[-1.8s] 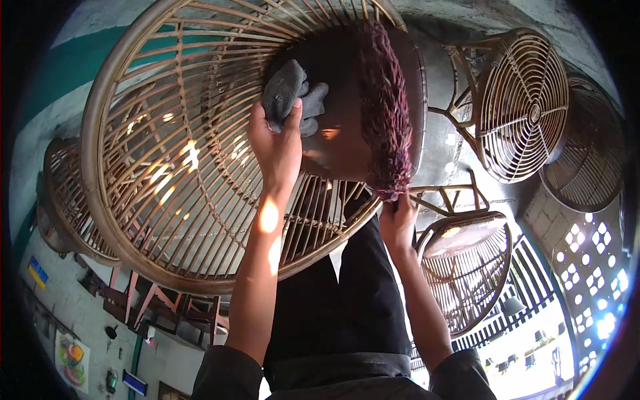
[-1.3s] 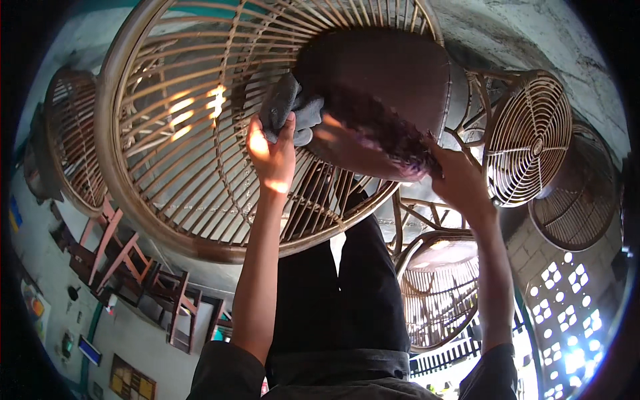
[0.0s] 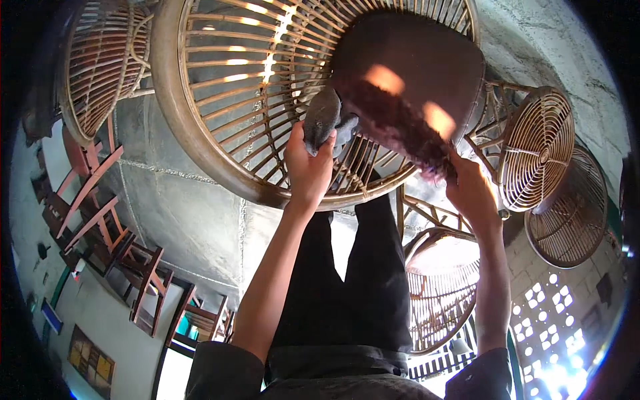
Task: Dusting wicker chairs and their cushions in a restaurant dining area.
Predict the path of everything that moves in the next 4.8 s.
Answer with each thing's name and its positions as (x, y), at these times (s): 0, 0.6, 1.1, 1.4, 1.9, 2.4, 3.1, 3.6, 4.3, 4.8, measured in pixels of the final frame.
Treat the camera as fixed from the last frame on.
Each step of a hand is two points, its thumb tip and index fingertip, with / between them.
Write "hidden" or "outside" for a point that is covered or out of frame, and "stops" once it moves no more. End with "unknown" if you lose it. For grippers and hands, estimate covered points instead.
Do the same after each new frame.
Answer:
gray cleaning cloth: (328, 120) (348, 93) (387, 73) (414, 64) (425, 78) (356, 101) (321, 143) (339, 130) (359, 98) (389, 79)
maroon feather duster: (398, 128) (417, 85) (461, 78) (468, 92) (427, 116) (374, 129) (374, 124) (390, 111) (419, 75) (409, 70)
left hand: (335, 130)/(326, 123) (350, 102)/(339, 96) (392, 77)/(380, 71) (417, 70)/(406, 65) (428, 81)/(414, 75) (358, 109)/(346, 108) (327, 150)/(318, 142) (344, 135)/(335, 127) (366, 101)/(353, 100) (395, 82)/(383, 77)
right hand: (451, 173)/(444, 148) (450, 143)/(449, 115) (481, 136)/(489, 113) (486, 165)/(491, 144) (440, 200)/(453, 178) (400, 193)/(400, 179) (401, 183)/(413, 181) (428, 167)/(439, 167) (453, 121)/(462, 123) (451, 118)/(455, 120)

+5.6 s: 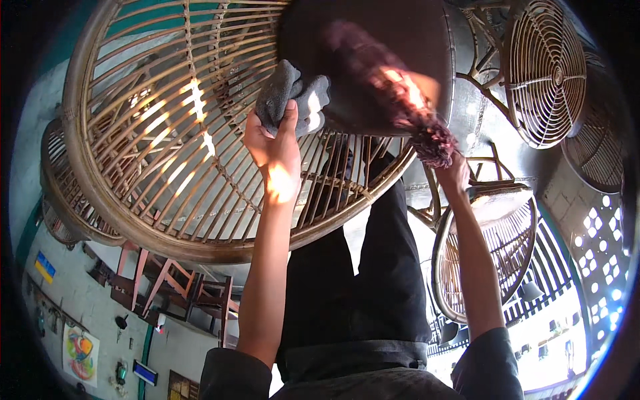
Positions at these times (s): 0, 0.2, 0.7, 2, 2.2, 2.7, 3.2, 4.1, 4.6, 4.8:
gray cleaning cloth: (291, 99) (294, 105) (341, 128) (315, 112) (316, 106) (305, 88) (313, 96) (368, 134) (372, 142) (373, 145)
maroon feather duster: (392, 90) (382, 135) (409, 134) (387, 146) (410, 114) (385, 81) (406, 87) (423, 124) (419, 135) (422, 135)
left hand: (292, 102)/(282, 97) (295, 107)/(286, 103) (340, 133)/(331, 125) (318, 117)/(308, 116) (316, 110)/(307, 108) (306, 94)/(299, 92) (309, 109)/(306, 100) (369, 137)/(358, 131) unknown
right hand: (433, 153)/(442, 152) (429, 179)/(438, 173) (433, 197)/(439, 197) (433, 188)/(438, 188) (436, 181)/(440, 183) (423, 147)/(431, 146) (427, 159)/(434, 153) (449, 188)/(453, 188) (449, 191)/(453, 190) (451, 193)/(455, 192)

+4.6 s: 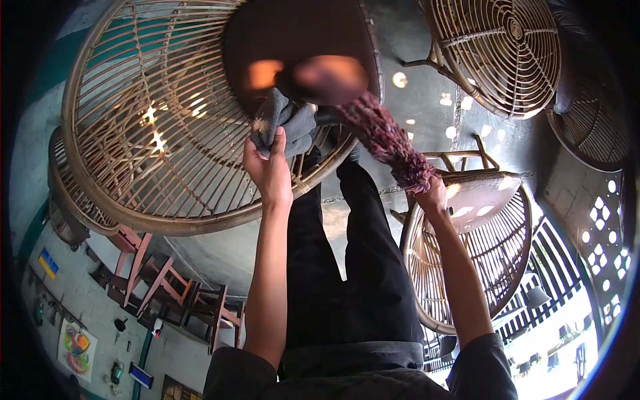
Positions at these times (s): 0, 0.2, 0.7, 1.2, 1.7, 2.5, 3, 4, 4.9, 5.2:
gray cleaning cloth: (281, 125) (283, 128) (245, 127) (214, 103) (219, 71) (245, 63) (240, 67) (209, 40) (200, 128) (211, 125)
maroon feather duster: (372, 126) (376, 125) (354, 139) (327, 70) (302, 63) (322, 55) (307, 54) (322, 54) (307, 102) (315, 77)
right hand: (411, 181)/(419, 181) (414, 184)/(421, 183) (394, 172)/(405, 171) (350, 134)/(362, 135) (331, 126)/(342, 130) (363, 128)/(372, 117) (357, 121)/(362, 111) (354, 126)/(367, 120) (373, 100)/(366, 81) (387, 93)/(379, 68)

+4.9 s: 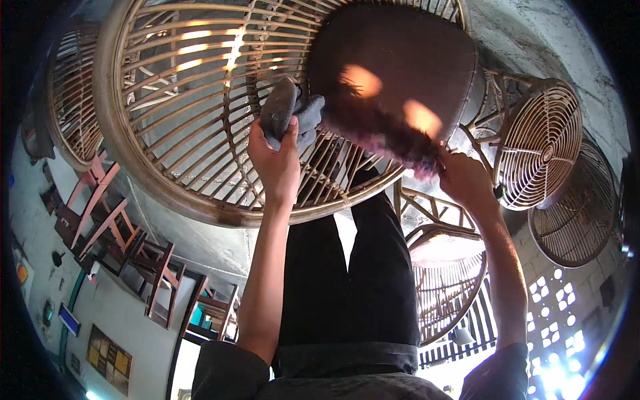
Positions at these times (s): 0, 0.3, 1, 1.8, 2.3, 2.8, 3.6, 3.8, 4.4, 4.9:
gray cleaning cloth: (290, 112) (306, 116) (352, 76) (379, 76) (380, 133) (405, 202) (365, 358) (373, 360) (381, 381) (365, 373)
maroon feather duster: (385, 133) (401, 114) (417, 105) (423, 82) (407, 151) (403, 159) (468, 263) (473, 296) (459, 330) (425, 346)
left hand: (294, 118)/(286, 115) (308, 116)/(299, 114) (354, 81)/(342, 75) (383, 77)/(371, 69) (375, 140)/(373, 132) (398, 216)/(386, 204) (367, 363)/(361, 355) (372, 365)/(368, 357) (386, 384)/(382, 377) (370, 375)/(369, 371)
right hand: (443, 168)/(441, 146) (451, 164)/(453, 140) (454, 166)/(458, 150) (447, 157)/(448, 147) (419, 221)/(428, 207) (392, 228)/(407, 213) (398, 305)/(407, 299) (408, 326)/(415, 319) (401, 341)/(406, 337) (384, 353)/(388, 350)

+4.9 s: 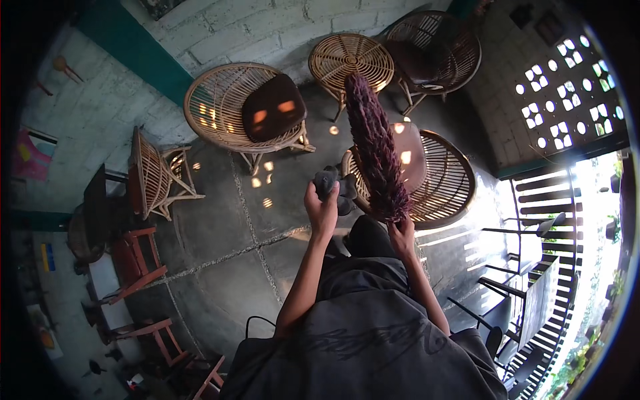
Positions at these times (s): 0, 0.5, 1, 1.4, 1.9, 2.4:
gray cleaning cloth: (333, 189) (355, 191) (385, 204) (381, 198) (379, 193) (386, 197)
maroon feather duster: (375, 148) (403, 176) (403, 203) (385, 196) (370, 186) (384, 201)
left hand: (336, 184)/(330, 181) (355, 186)/(348, 183) (385, 196)/(378, 195) (382, 196)/(374, 196) (380, 193)/(374, 197) (384, 198)/(378, 200)
right hand: (389, 216)/(389, 211) (418, 227)/(422, 214) (428, 228)/(425, 224) (408, 220)/(407, 216) (395, 210)/(392, 209) (408, 218)/(406, 218)

